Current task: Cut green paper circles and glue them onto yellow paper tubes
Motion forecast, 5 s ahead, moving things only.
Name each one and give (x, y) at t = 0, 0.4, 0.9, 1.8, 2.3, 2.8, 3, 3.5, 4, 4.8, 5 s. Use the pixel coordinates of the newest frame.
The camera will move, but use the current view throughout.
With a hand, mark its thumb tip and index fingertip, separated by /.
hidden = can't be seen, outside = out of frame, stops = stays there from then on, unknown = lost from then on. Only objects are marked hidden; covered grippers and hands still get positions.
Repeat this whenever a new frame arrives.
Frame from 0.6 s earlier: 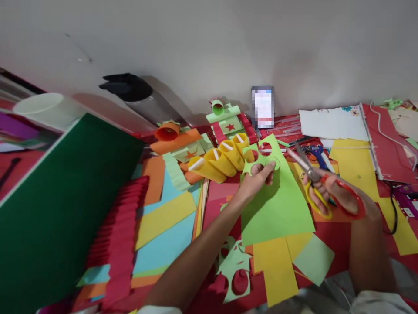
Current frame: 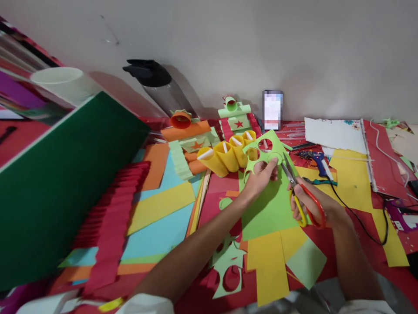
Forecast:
red and yellow scissors: (296, 187) (287, 180) (288, 178) (292, 177) (293, 177) stops
left hand: (280, 154)/(275, 171) (282, 155)/(278, 172) (283, 157)/(279, 173) (281, 157)/(272, 173) (279, 159)/(271, 176) (281, 161)/(268, 177) (282, 161)/(268, 176) (282, 166)/(266, 177) (280, 168)/(263, 177) (279, 156)/(267, 168) (280, 157)/(268, 167)
right hand: (290, 187)/(291, 196) (279, 184)/(279, 183) (280, 182)/(280, 182) (285, 183)/(286, 181) (287, 183)/(288, 182) (287, 188)/(289, 182) (288, 188)/(289, 181) (289, 191)/(290, 182) (290, 191)/(294, 185) (293, 187)/(291, 182) (294, 188)/(291, 182)

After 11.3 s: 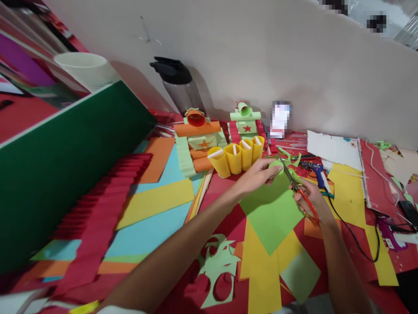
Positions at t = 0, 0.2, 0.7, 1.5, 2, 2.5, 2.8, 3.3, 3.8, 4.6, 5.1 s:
red and yellow scissors: (295, 186) (294, 184) (294, 184) (295, 185) (296, 188) (296, 188) (313, 175) (307, 177) stops
bright green paper sheet with circular cutouts: (272, 209) (273, 209) (273, 209) (273, 209) (272, 210) (273, 210) (273, 210) (276, 208) (277, 207) (268, 250) (269, 246)
left hand: (285, 167)/(273, 175) (287, 164)/(278, 173) (285, 163)/(277, 175) (285, 166)/(273, 176) (284, 171)/(272, 179) (281, 175)/(270, 184) (272, 183)/(265, 187) (268, 187)/(268, 187) (273, 183)/(271, 183) (275, 218)/(272, 217) (283, 201)/(279, 204)
right hand: (286, 196)/(289, 189) (285, 192)/(287, 186) (288, 194)/(286, 186) (287, 195)/(289, 188) (288, 197)/(290, 192) (287, 198)/(292, 192) (307, 179)/(306, 177) (298, 179)/(301, 172) (299, 179)/(302, 171) (305, 179)/(301, 176) (303, 182)/(304, 174)

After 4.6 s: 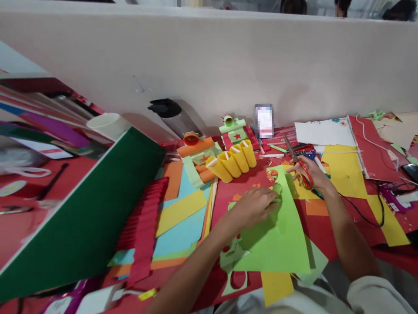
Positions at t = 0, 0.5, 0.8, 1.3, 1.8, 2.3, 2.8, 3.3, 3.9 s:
red and yellow scissors: (297, 160) (298, 162) (309, 158) (323, 171) stops
bright green paper sheet with circular cutouts: (274, 231) (274, 227) (274, 228) (274, 228) (273, 226) (271, 222) (270, 222) (267, 225) (267, 225)
small green paper circle: (233, 207) (233, 207) (233, 207) (233, 207) (233, 207) (233, 207) (233, 208) (235, 196) (247, 191)
left hand: (275, 204)/(274, 204) (278, 189)/(277, 192) (280, 177)/(282, 173) (281, 179)/(284, 174) (284, 171)/(277, 171) (260, 169)/(257, 172) (228, 214)/(234, 204) (233, 196)/(230, 196) (251, 190)/(247, 191)
right hand: (292, 165)/(292, 163) (295, 168)/(295, 161) (313, 166)/(310, 158) (333, 177)/(323, 169) (291, 175)/(291, 162) (286, 167)/(289, 167) (284, 163)/(284, 157) (257, 188)/(256, 184) (257, 198)/(260, 195)

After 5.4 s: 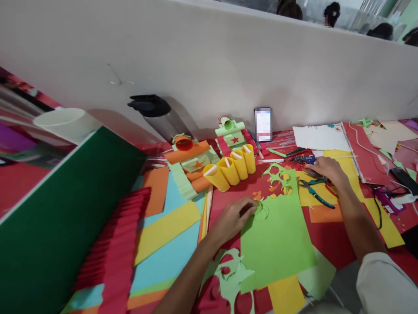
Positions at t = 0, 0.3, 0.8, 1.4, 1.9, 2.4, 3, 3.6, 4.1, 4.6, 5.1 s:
red and yellow scissors: (323, 180) (323, 180) (323, 180) (323, 180) (323, 180) (323, 180) (320, 175) (329, 166) stops
blue hot glue gun: (309, 160) (310, 158) (318, 141) (316, 140) (308, 146) (290, 155) (288, 156) (288, 156) (289, 155) (312, 132) (281, 144)
left hand: (255, 207)/(256, 209) (254, 207)/(255, 209) (254, 206)/(254, 209) (254, 207)/(254, 209) (254, 207)/(254, 210) (254, 206)/(255, 209) (255, 206)/(255, 209) (255, 207)/(255, 209) (255, 206)/(256, 209) (255, 205)/(257, 205) (245, 206)/(248, 202)
right hand: (307, 165)/(316, 169) (310, 163)/(317, 168) (317, 148)/(319, 149) (311, 150)/(314, 153) (304, 155)/(308, 159) (293, 161)/(295, 165) (316, 182)/(312, 175) (322, 165)/(320, 162) (288, 160)/(295, 162) (307, 147)/(309, 146) (270, 156)/(281, 163)

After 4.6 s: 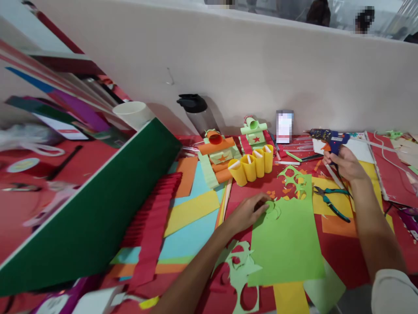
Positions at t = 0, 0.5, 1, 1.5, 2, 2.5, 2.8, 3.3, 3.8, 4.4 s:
blue hot glue gun: (334, 140) (302, 149) (295, 148) (279, 157) (273, 161) (273, 160) (274, 160) (275, 156) (279, 154) (284, 155)
row of joined yellow paper tubes: (252, 165) (252, 165) (254, 167) (261, 170) stops
left hand: (268, 204)/(270, 204) (259, 203)/(262, 200) (246, 176)/(239, 160) (254, 180)/(248, 165) stops
right hand: (327, 154)/(329, 153) (291, 159)/(300, 167) (281, 156)/(289, 162) (267, 162)/(281, 173) (260, 167)/(273, 176) (260, 166)/(274, 175) (261, 165)/(271, 173) (262, 161)/(278, 173) (266, 159)/(282, 170) (271, 159)/(284, 169)

